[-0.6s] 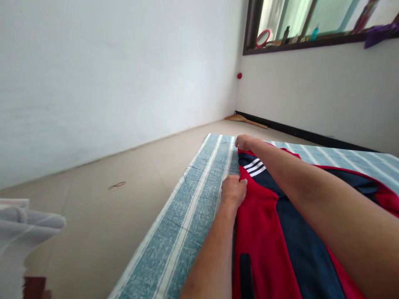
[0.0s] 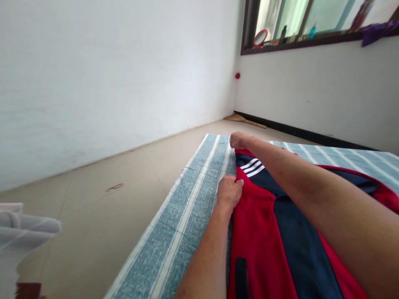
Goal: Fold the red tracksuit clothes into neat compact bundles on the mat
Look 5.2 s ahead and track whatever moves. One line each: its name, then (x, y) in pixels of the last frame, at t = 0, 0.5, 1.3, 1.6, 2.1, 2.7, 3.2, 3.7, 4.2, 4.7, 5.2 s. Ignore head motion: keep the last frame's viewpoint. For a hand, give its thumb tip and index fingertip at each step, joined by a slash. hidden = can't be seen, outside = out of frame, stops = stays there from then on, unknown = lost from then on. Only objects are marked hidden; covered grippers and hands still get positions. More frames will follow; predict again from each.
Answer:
left hand: (241, 181)/(241, 189) (241, 181)/(241, 188) (239, 180)/(240, 188) (239, 180)/(240, 188) (238, 181)/(236, 184) (237, 183)/(238, 179) (237, 182)/(237, 180) (237, 182)/(236, 181) (236, 182)/(234, 182) (235, 181)/(233, 181) (235, 180)/(231, 178)

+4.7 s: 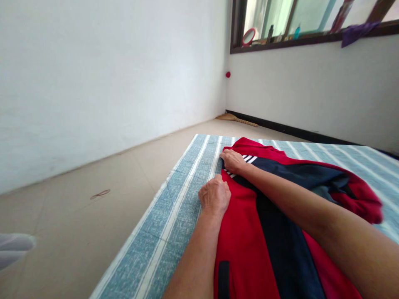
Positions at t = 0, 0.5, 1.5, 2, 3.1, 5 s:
red and navy tracksuit jacket: (274, 231) (275, 227) (276, 242) (270, 227) (287, 248) (282, 235)
left hand: (223, 183)/(222, 184) (223, 182)/(220, 180) (252, 238)/(238, 209) (242, 194)/(230, 179) (286, 217)/(258, 194) (290, 291)/(263, 243)
right hand: (226, 160)/(222, 161) (227, 163)/(224, 163) (275, 193)/(268, 191) (302, 180)/(288, 174) outside unknown

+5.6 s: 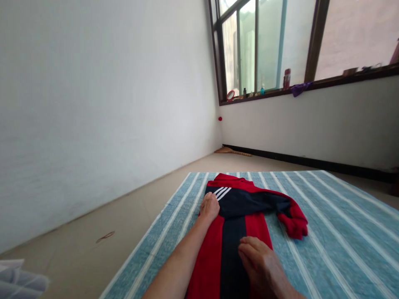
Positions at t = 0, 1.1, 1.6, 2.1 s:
left hand: (216, 198)/(218, 200) (228, 190)/(227, 185) stops
right hand: (243, 252)/(237, 256) (243, 249)/(238, 251) (287, 216)/(287, 212) (338, 205)/(338, 197)

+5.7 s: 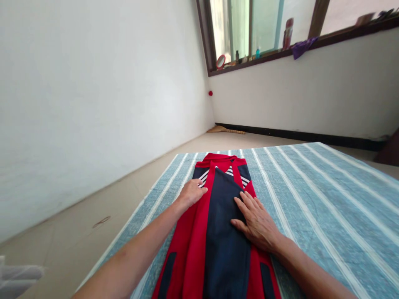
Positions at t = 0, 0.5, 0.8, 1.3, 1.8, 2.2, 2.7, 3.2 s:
red and navy tracksuit jacket: (223, 228) (222, 228) (221, 226) (222, 223) (220, 222) (222, 222) (222, 232) (226, 248)
left hand: (206, 188)/(205, 186) (204, 194)/(204, 188) (203, 196)/(203, 190) (219, 171)/(215, 166) (217, 166)/(209, 164) (218, 166)/(210, 164) (220, 187)/(216, 183) (196, 279)/(193, 259)

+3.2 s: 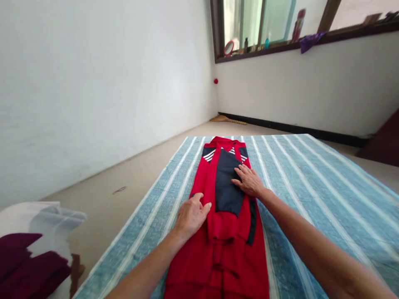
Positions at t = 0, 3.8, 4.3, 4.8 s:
right hand: (232, 181)/(234, 170) (206, 147)/(209, 147) (202, 154)/(207, 151) (208, 179)/(211, 173)

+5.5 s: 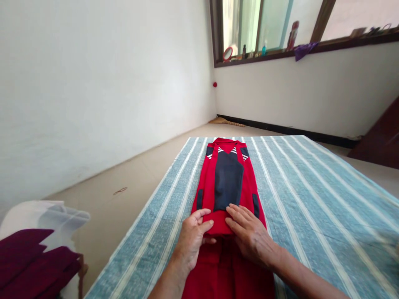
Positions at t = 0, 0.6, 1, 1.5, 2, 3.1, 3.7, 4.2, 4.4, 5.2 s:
red and navy tracksuit jacket: (228, 191) (225, 187) (222, 185) (226, 188) (228, 191) (227, 181) stops
left hand: (214, 220)/(211, 210) (221, 202)/(219, 190) (232, 208)/(224, 195) (237, 208)/(228, 194) (218, 201)/(213, 190) (215, 181)/(218, 182) (215, 180)/(216, 185) (214, 178)/(216, 183) (207, 174)/(208, 179) (159, 187)/(157, 190)
right hand: (238, 232)/(223, 222) (235, 201)/(223, 196) (224, 178)/(228, 169) (223, 185)/(225, 174) (222, 200)/(223, 191) (196, 227)/(199, 213) (196, 226)/(196, 210) (196, 227)/(198, 213) stops

